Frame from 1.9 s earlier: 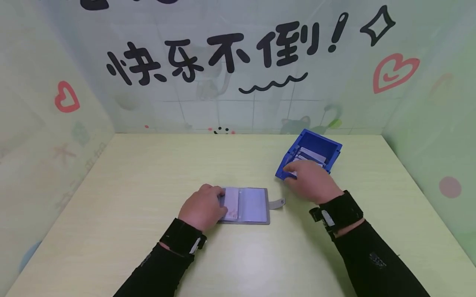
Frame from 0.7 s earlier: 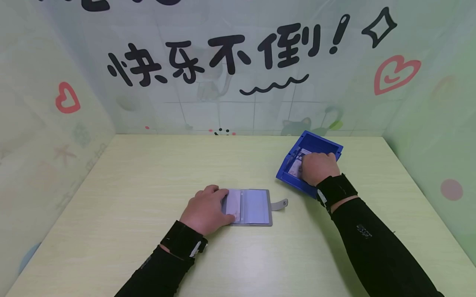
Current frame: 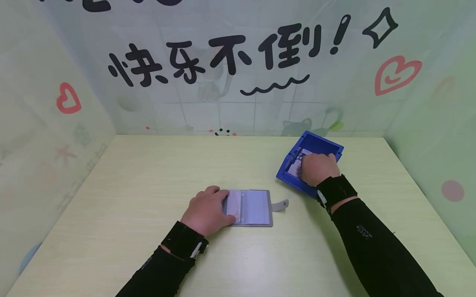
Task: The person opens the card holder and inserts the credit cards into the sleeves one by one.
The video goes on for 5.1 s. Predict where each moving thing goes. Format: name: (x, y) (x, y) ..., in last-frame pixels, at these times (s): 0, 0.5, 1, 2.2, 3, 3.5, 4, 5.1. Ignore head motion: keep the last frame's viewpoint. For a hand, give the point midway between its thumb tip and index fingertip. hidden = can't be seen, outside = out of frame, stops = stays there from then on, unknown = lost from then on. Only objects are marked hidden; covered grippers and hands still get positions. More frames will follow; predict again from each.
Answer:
pink floral card: (297, 167) (298, 167) (298, 168) (278, 175) (249, 198) (249, 196) (250, 198) (251, 205)
right hand: (299, 173) (300, 172) (297, 165) (280, 166) (251, 188) (250, 187) (252, 190) (253, 198)

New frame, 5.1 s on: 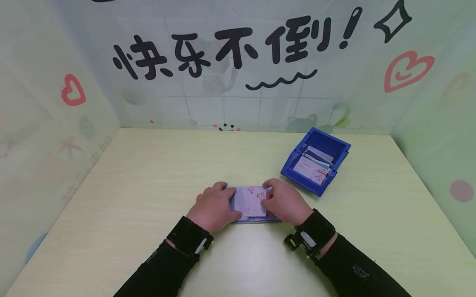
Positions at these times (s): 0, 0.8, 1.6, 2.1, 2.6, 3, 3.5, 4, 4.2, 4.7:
pink floral card: (255, 201) (249, 203) (243, 202) stops
right hand: (257, 194) (250, 197) (245, 200) (243, 201) (244, 200) (264, 179) (293, 162) (298, 161) (298, 163) (302, 168)

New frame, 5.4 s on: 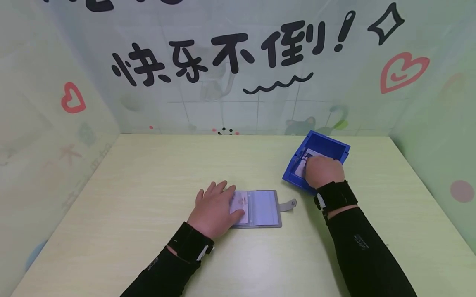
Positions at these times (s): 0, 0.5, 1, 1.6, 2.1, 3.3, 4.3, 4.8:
pink floral card: (301, 169) (301, 171) (300, 171) (301, 170) (301, 172) (301, 165) (245, 192) (243, 200)
right hand: (305, 173) (306, 172) (306, 171) (306, 173) (306, 173) (302, 156) (250, 185) (259, 193)

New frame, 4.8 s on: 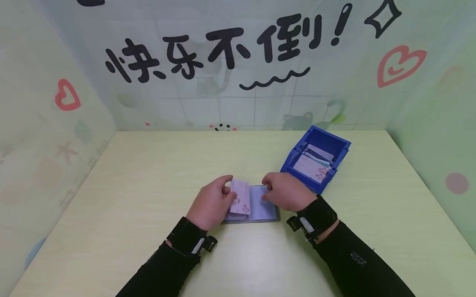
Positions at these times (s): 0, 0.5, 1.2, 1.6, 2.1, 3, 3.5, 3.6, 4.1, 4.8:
pink floral card: (240, 198) (242, 202) (245, 202) (252, 201) (258, 200) (255, 200) stops
left hand: (232, 184) (236, 187) (239, 187) (243, 188) (246, 189) (221, 184) (222, 186) (223, 186) (226, 185) (229, 185)
right hand: (257, 190) (259, 191) (259, 191) (258, 190) (256, 186) (256, 186) (255, 185) (255, 185) (252, 182) (247, 182)

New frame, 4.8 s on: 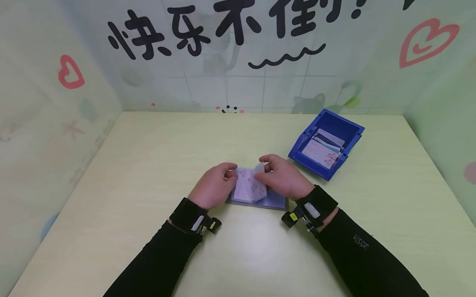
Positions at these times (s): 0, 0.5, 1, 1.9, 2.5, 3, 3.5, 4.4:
pink floral card: (259, 183) (256, 183) (255, 181) (252, 180) (261, 185) (262, 185) (269, 185) (253, 187)
left hand: (235, 170) (236, 170) (251, 176) (249, 173) (240, 172) (241, 177) (242, 183) (239, 176)
right hand: (254, 168) (253, 164) (251, 163) (253, 168) (260, 171) (258, 168) (263, 171) (254, 172)

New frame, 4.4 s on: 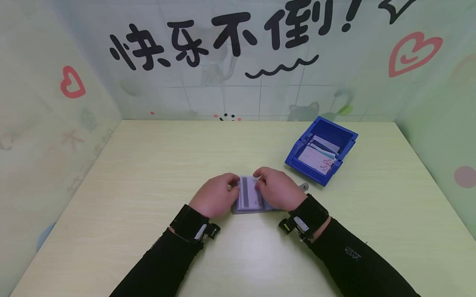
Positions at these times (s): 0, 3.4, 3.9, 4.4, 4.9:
pink floral card: (315, 160) (307, 152) (314, 148) (323, 135) (274, 184)
right hand: (252, 178) (310, 151) (315, 146) (320, 141) (270, 172)

